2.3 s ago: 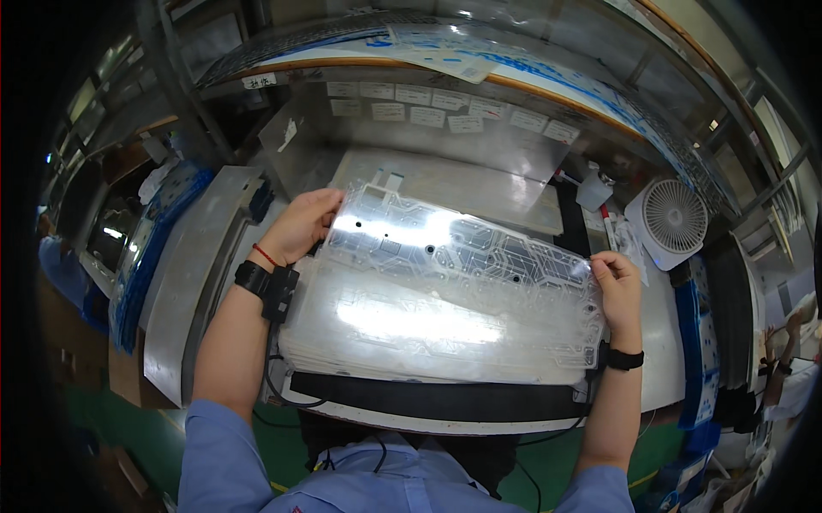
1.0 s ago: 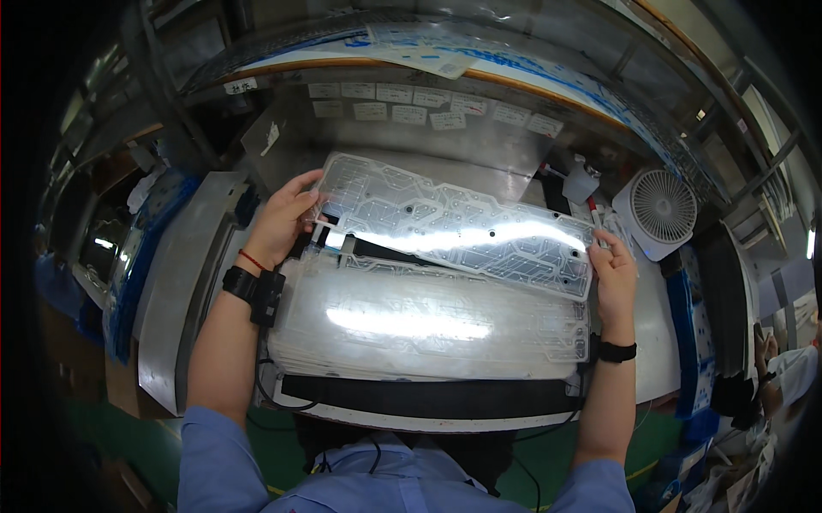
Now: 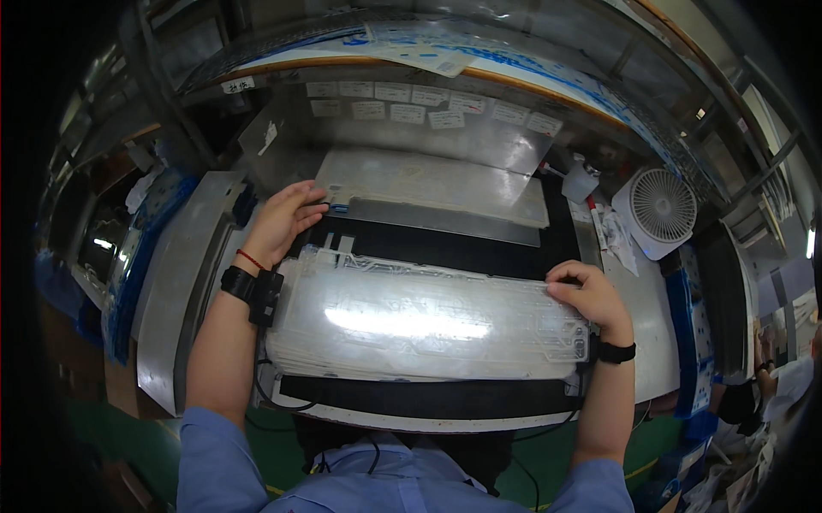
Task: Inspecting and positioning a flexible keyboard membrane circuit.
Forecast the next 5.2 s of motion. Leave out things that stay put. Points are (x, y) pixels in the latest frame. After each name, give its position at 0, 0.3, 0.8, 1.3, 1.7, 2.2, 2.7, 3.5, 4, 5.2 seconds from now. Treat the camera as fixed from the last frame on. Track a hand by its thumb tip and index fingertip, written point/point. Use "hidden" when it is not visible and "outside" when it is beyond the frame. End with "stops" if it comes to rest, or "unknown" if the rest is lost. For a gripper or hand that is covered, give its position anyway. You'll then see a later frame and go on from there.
clear keyboard membrane sheet: (433, 314) (431, 312) (438, 284) (443, 259) (443, 235) (457, 206) (456, 225) (434, 186) stops
clear keyboard membrane sheet: hidden hidden hidden hidden (425, 321) (425, 321) (425, 321) (425, 321) (426, 321) (442, 269)
left hand: (303, 187)/(313, 184) (306, 188)/(318, 188) (315, 189)/(333, 197) (327, 202)/(331, 213) (314, 191)/(322, 197) (301, 178)/(312, 187) (319, 197)/(327, 195) (299, 186)/(311, 182) (304, 186)/(320, 185) (313, 189)/(333, 197)
right hand: (554, 285)/(552, 278) (554, 291)/(555, 283) (564, 275)/(565, 268) (571, 266)/(572, 261) (592, 244)/(586, 243) (607, 242)/(598, 244) (593, 247)/(593, 238) (545, 320)/(541, 278) (545, 308)/(542, 286) (580, 255)/(576, 250)

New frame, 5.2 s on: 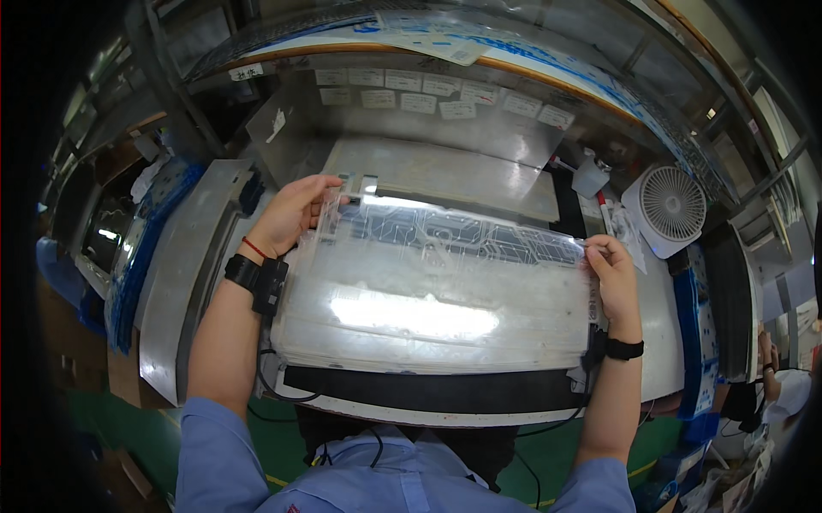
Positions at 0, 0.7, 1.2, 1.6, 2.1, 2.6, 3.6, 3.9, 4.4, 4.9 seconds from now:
clear keyboard membrane sheet: (450, 260) (458, 209) (464, 196) (463, 218) (462, 215) (445, 173) (445, 173) (445, 173) (445, 173) hidden
clear keyboard membrane sheet: hidden (434, 303) (434, 303) (434, 303) (434, 303) (434, 303) (448, 261) (455, 256) (454, 231) (459, 216)
left hand: (321, 178)/(341, 187) (320, 177)/(329, 180) (309, 169)/(323, 179) (325, 178)/(337, 168) (324, 182)/(331, 184) (306, 170)/(313, 164) (315, 171)/(335, 183) (335, 189)/(345, 193) (328, 189)/(334, 190) (321, 179)/(327, 185)
right hand: (589, 250)/(585, 245) (598, 241)/(590, 245) (619, 235)/(605, 240) (596, 245)/(602, 223) (592, 249)/(601, 224) (592, 247)/(593, 230) (588, 251)/(584, 248) (594, 248)/(591, 243) (600, 241)/(596, 237) (603, 239)/(596, 241)

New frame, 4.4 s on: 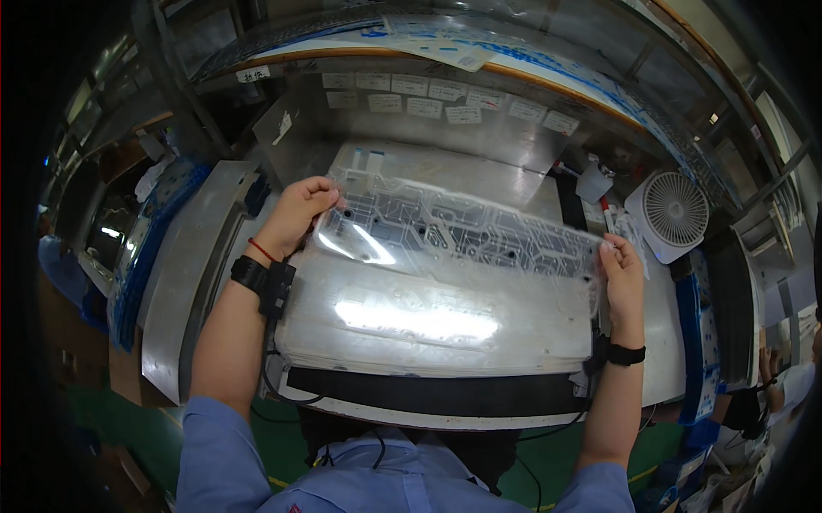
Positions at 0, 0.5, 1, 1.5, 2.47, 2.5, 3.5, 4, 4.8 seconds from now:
clear keyboard membrane sheet: (460, 235) (465, 221) (470, 237) (473, 220) (453, 179) (453, 179) (453, 179) (453, 179) hidden
clear keyboard membrane sheet: hidden (439, 306) (439, 306) (439, 306) (442, 307) (442, 305) (457, 261) (461, 229) (467, 234)
left hand: (335, 192)/(341, 193) (329, 181)/(335, 188) (309, 165)/(327, 177) (334, 187)/(339, 188) (320, 177)/(330, 175) (319, 177)/(329, 175) (334, 185)/(349, 195) (331, 186)/(338, 189) (312, 167)/(324, 173)
right hand: (604, 246)/(600, 243) (607, 245)/(600, 247) (627, 240)/(611, 243) (606, 250)/(614, 227) (570, 282)/(568, 270) (571, 281)/(569, 269) (597, 252)/(593, 248) (606, 244)/(602, 240) (621, 244)/(613, 245)

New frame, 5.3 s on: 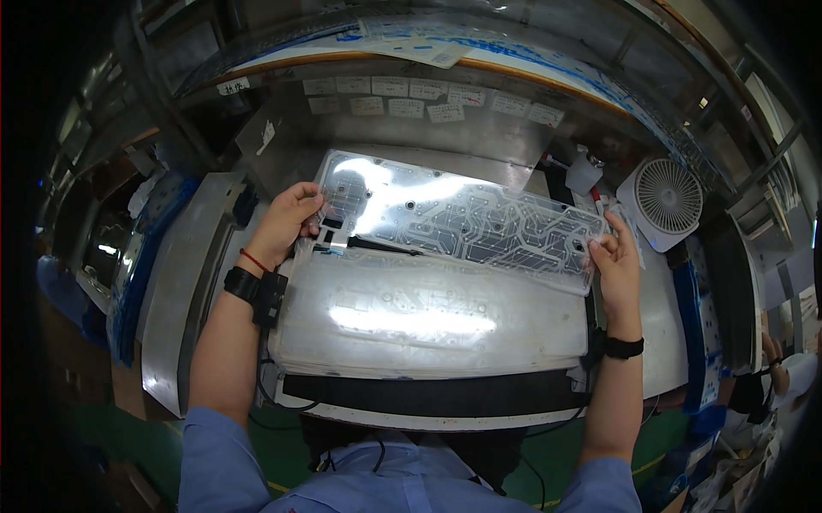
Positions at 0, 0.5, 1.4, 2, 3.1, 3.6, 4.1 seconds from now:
clear keyboard membrane sheet: (455, 224) (440, 176) (440, 176) (440, 176) hidden hidden hidden
clear keyboard membrane sheet: (433, 312) (433, 312) (448, 238) (451, 224) (455, 218) (458, 218) (457, 230)
left hand: (319, 197)/(324, 196) (302, 186)/(308, 178) (316, 194)/(331, 197) (313, 195)/(320, 199) (312, 190)/(322, 194) (310, 186)/(321, 193) (300, 175)/(321, 178)
right hand: (593, 244)/(601, 215) (581, 249)/(581, 232) (577, 252)/(578, 251) (591, 238)/(588, 233) (597, 236)/(589, 241) (605, 234)/(593, 239) (606, 234)/(599, 235)

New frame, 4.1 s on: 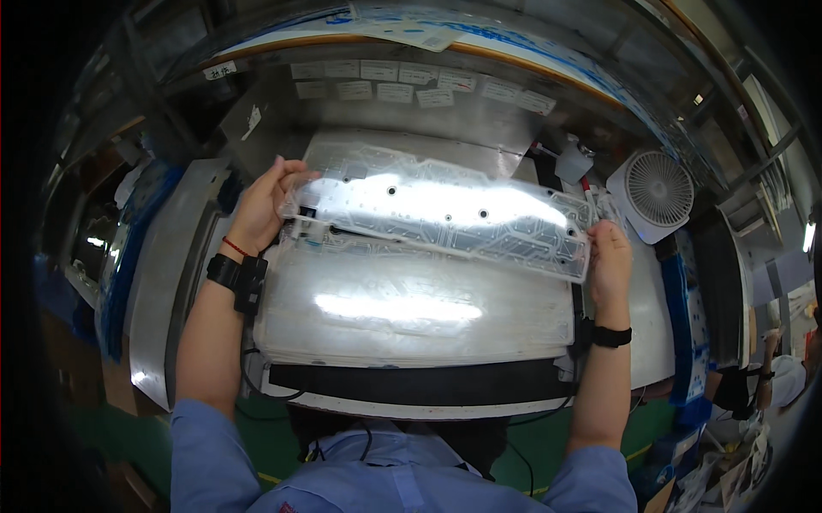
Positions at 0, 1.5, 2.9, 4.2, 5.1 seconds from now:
clear keyboard membrane sheet: (444, 215) (419, 165) hidden hidden hidden
clear keyboard membrane sheet: (420, 295) (416, 285) (437, 210) (424, 164) (424, 164)
clear keyboard membrane sheet: hidden hidden (418, 293) (418, 293) (435, 234)
left hand: (286, 159)/(307, 163) (289, 168)/(304, 170) (296, 170)/(305, 176) (286, 167)/(294, 160) (306, 174)/(317, 182)
right hand: (595, 223)/(588, 224) (554, 261)/(554, 252) (588, 223)/(580, 227) (577, 230)/(574, 215) (570, 236)/(568, 234)

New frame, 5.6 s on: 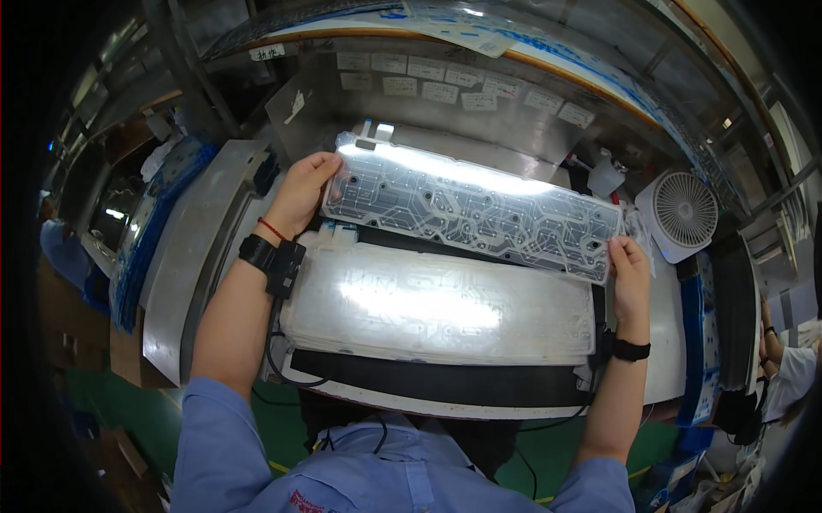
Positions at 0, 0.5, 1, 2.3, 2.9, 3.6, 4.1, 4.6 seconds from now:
clear keyboard membrane sheet: (474, 210) (478, 208) (481, 207) (464, 167) stops
clear keyboard membrane sheet: (442, 303) (442, 303) (442, 303) (442, 303) (443, 303) (449, 286) (464, 238) (472, 234)
right hand: (614, 240)/(606, 245) (622, 238)/(611, 243) (617, 242)/(617, 233) (567, 304)/(565, 277) (571, 292)/(571, 273) (581, 270)/(580, 256) (605, 249)/(602, 241) (609, 243)/(605, 236)

